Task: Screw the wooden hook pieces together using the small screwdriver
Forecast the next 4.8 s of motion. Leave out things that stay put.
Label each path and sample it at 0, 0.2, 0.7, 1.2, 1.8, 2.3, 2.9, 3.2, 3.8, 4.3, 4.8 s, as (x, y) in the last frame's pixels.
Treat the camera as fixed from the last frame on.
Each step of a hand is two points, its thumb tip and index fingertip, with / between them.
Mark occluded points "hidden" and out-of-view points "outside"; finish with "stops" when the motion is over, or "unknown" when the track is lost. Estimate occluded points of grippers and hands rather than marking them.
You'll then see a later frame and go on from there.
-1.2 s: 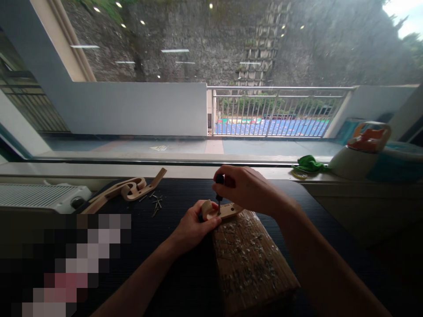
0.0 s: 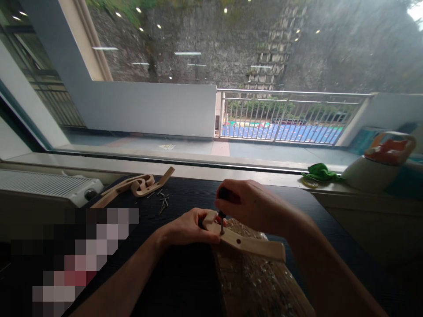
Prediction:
curved wooden hook piece: (231, 238) (233, 238) (230, 230) stops
left hand: (222, 241)/(226, 228) (225, 243)/(224, 228) (223, 245)/(219, 229) stops
right hand: (220, 202)/(222, 205) (219, 202)/(224, 205) (221, 201)/(226, 203) (224, 200)/(226, 198) (224, 197)/(226, 197) (224, 197)/(229, 199) (226, 197)/(225, 199) (227, 200)/(222, 200) (225, 199)/(223, 199) (219, 198)/(225, 200) (219, 198)/(231, 201)

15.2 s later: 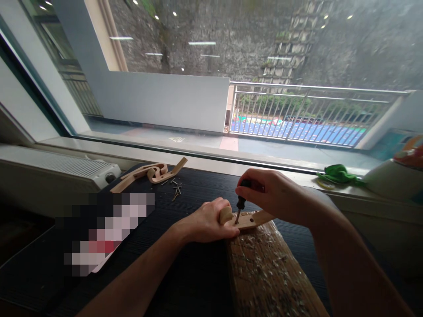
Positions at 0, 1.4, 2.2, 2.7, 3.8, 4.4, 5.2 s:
right hand: (238, 189)/(240, 192) (241, 192)/(236, 193) (238, 191)/(238, 195) (242, 193)/(240, 194) (239, 188)/(243, 191) (241, 189)/(243, 192) (248, 204)/(243, 209)

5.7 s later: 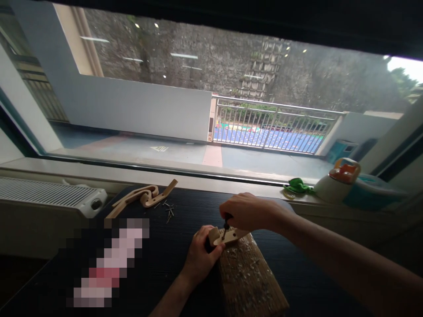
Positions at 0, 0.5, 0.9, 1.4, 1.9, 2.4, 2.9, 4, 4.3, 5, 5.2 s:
right hand: (231, 222)/(226, 223) (225, 223)/(227, 223) (226, 219)/(227, 225) (229, 219)/(225, 223) (225, 219)/(224, 221) (224, 216)/(226, 219) (227, 219)/(226, 224) (226, 216)/(231, 219) (228, 218)/(230, 221) (223, 217)/(227, 218) (220, 217)/(226, 217)

